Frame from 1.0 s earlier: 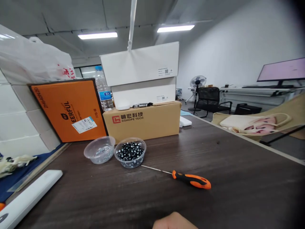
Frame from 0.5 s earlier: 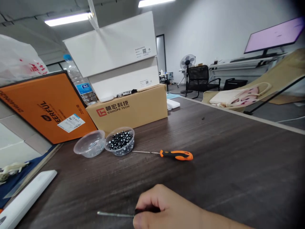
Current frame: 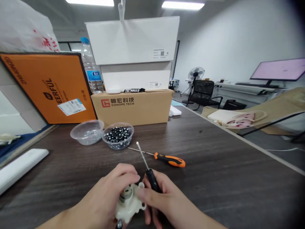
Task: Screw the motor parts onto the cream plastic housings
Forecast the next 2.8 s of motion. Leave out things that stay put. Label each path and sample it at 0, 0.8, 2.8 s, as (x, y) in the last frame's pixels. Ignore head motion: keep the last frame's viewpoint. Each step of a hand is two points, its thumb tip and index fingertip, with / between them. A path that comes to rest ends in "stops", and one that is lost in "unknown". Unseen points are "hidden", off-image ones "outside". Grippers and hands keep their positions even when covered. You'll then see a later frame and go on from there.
black-handled screwdriver: (150, 173) (156, 165) (142, 177)
cream plastic housing with motor: (129, 202) (130, 182) (136, 196)
left hand: (126, 212)/(140, 180) (123, 212)/(137, 172) outside/(138, 173)
right hand: (134, 190)/(140, 192) (136, 184)/(154, 182) (129, 207)/(134, 197)

